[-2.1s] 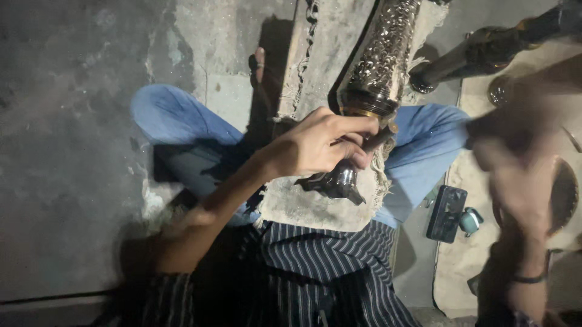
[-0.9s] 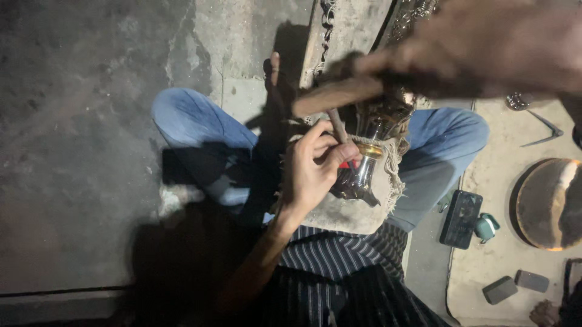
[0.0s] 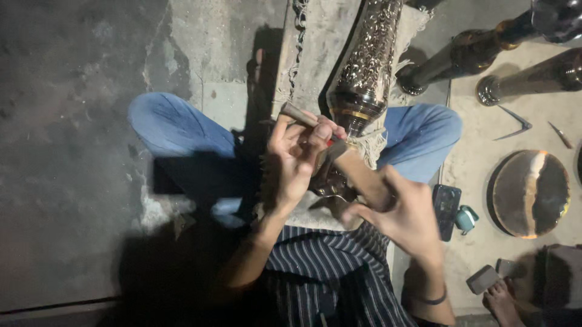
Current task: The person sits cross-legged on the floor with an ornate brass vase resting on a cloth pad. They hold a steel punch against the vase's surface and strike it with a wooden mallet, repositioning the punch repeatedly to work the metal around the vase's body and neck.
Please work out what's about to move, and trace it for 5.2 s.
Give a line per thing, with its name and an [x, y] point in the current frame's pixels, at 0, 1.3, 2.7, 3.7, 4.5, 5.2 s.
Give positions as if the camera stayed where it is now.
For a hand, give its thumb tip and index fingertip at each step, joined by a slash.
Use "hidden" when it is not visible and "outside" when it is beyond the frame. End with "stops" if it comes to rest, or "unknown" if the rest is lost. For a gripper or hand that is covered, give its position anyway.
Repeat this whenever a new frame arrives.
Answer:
steel punch: [314, 123] [344, 130] [376, 152] [373, 145] [363, 145] [344, 135]
wooden mallet stick: [366, 180] [431, 152] [484, 125] [463, 118] [452, 99] [392, 79]
left hand: [324, 128]/[317, 120] [345, 149]/[346, 135] [353, 155]/[381, 141] [346, 147]/[374, 144] [346, 149]/[364, 139] [341, 145]/[343, 136]
right hand: [352, 208]/[380, 187] [404, 138]/[423, 132] [427, 158]/[453, 114] [440, 140]/[487, 97] [423, 145]/[426, 107] [415, 105]/[418, 46]

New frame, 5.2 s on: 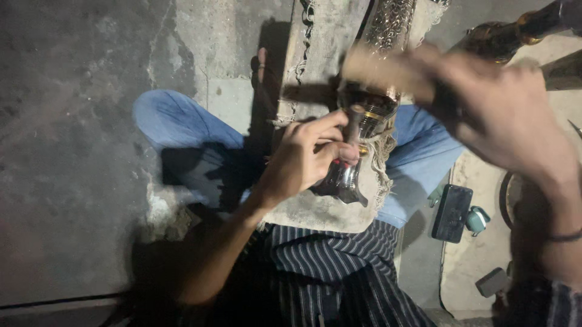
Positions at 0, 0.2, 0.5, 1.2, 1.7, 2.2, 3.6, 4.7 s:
steel punch: [352, 134] [335, 134] [324, 135] [314, 146] [260, 135] [230, 120] [193, 102] [199, 112]
wooden mallet stick: [405, 77] [384, 85] [330, 71] [290, 58] [457, 100] [370, 214] [370, 214] [368, 218]
left hand: [349, 144]/[351, 135] [342, 142]/[339, 137] [336, 143]/[332, 142] [324, 149]/[316, 146] [271, 141]/[261, 132] [244, 122]/[230, 113] [208, 80]/[194, 82] [213, 102]/[196, 94]
right hand: [427, 104]/[431, 41] [427, 92]/[406, 40] [399, 67]/[346, 30] [364, 87]/[317, 52] [405, 117]/[444, 89] [426, 170]/[437, 151] [444, 184]/[499, 179] [344, 177]/[350, 164]

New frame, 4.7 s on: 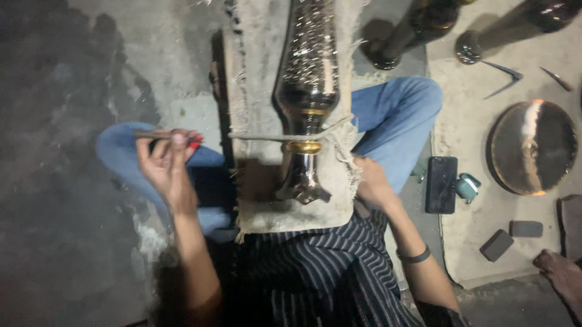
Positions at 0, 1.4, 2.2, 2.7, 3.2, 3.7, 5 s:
steel punch: [168, 136] [292, 141] [339, 130] [346, 127] [350, 127] [360, 124] [320, 134]
wooden mallet stick: [360, 205] [427, 161] [448, 85] [391, 103] [414, 104] [415, 114] [404, 64]
left hand: [179, 124]/[162, 120] [301, 149]/[298, 133] [335, 145]/[343, 119] [339, 142]/[348, 114] [341, 140]/[358, 109] [349, 139]/[359, 123] [318, 145]/[319, 133]
right hand: [331, 169]/[334, 155] [388, 164]/[403, 147] [400, 115]/[435, 88] [399, 121]/[407, 78] [403, 133]/[414, 87] [399, 123]/[426, 83] [427, 108]/[410, 48]

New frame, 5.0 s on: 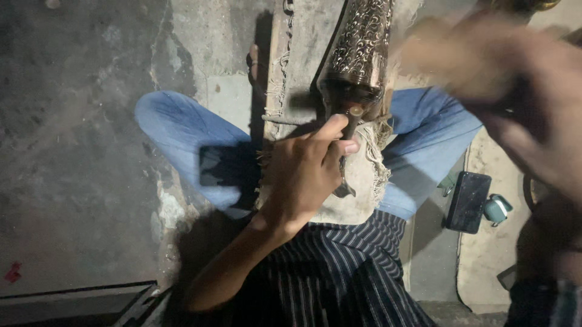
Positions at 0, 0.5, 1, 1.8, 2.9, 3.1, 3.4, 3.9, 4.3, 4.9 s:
steel punch: [350, 129] [343, 133] [349, 132] [385, 121] [346, 123] [340, 120] [339, 119] [368, 117] [374, 113] [342, 111]
wooden mallet stick: [455, 68] [461, 124] [412, 93] [464, 100] [403, 49] [418, 42] [486, 2] [417, 80] [549, 69] [399, 66]
left hand: [346, 140]/[348, 128] [346, 135]/[351, 118] [348, 134]/[352, 124] [367, 133]/[394, 112] [346, 129]/[344, 122] [346, 126]/[342, 120] [342, 126]/[340, 122] [358, 124]/[367, 98] [364, 124]/[382, 107] [346, 125]/[346, 115]
right hand: [469, 118]/[463, 52] [419, 108]/[441, 103] [474, 100]/[454, 50] [445, 124]/[469, 91] [444, 79]/[411, 32] [449, 84]/[429, 19] [443, 48]/[443, 9] [449, 101]/[437, 33] [476, 94]/[507, 53] [454, 73]/[422, 30]

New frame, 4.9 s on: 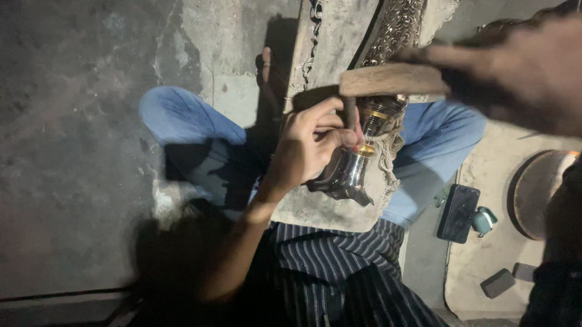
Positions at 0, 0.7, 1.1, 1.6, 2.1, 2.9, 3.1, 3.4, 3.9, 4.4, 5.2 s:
steel punch: [351, 120] [333, 127] [332, 128] [347, 123] [355, 118] [334, 126] [330, 130] [326, 135] [305, 130] [308, 127] [295, 151]
wooden mallet stick: [405, 81] [368, 59] [415, 22] [377, 82] [483, 34] [334, 62] [330, 81] [309, 46] [383, 27] [322, 248] [309, 242]
ornate engraved brass vase: [388, 64] [388, 64] [388, 64] [388, 64] [388, 64] [388, 64] [388, 64] [388, 64] [388, 64] [368, 77] [370, 79]
left hand: [354, 134]/[354, 124] [344, 132]/[338, 126] [345, 131]/[337, 126] [351, 131]/[354, 120] [355, 134]/[365, 121] [343, 134]/[342, 122] [340, 133]/[335, 127] [333, 135]/[328, 133] [314, 135]/[310, 129] [303, 137]/[313, 118] [309, 166]/[327, 156]
right hand: [456, 92]/[430, 49] [415, 74]/[368, 25] [421, 57]/[394, 32] [427, 83]/[400, 49] [447, 82]/[446, 49] [395, 70]/[369, 50] [387, 70]/[382, 57] [368, 65]/[343, 33] [419, 70]/[430, 10] [345, 237]/[336, 209] [343, 234]/[318, 199]

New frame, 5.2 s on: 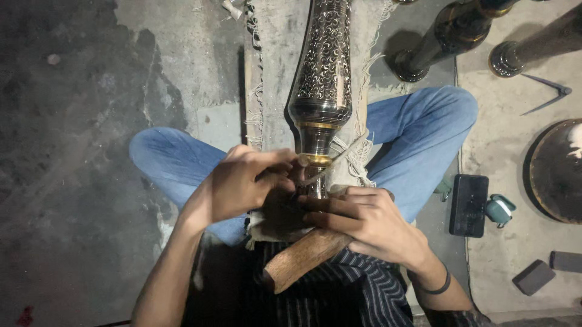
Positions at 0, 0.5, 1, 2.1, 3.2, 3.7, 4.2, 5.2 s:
steel punch: [277, 168] [272, 94] [387, 122] [399, 129] [397, 127] [399, 119] [374, 100] [387, 111]
wooden mallet stick: [307, 256] [438, 159] [427, 144] [442, 148] [429, 142] [497, 140] [433, 73] [478, 94]
left hand: [293, 180]/[309, 168] [291, 112]/[288, 90] [364, 125]/[401, 105] [385, 124]/[387, 124] [391, 116]/[405, 116] [379, 113]/[399, 100] [361, 113]/[374, 87] [360, 115]/[395, 91]
right hand: [342, 243]/[311, 211] [402, 166]/[421, 144] [391, 141]/[408, 132] [396, 163]/[442, 129] [400, 155]/[435, 127] [444, 139]/[525, 115] [448, 104]/[465, 41] [438, 131]/[485, 98]

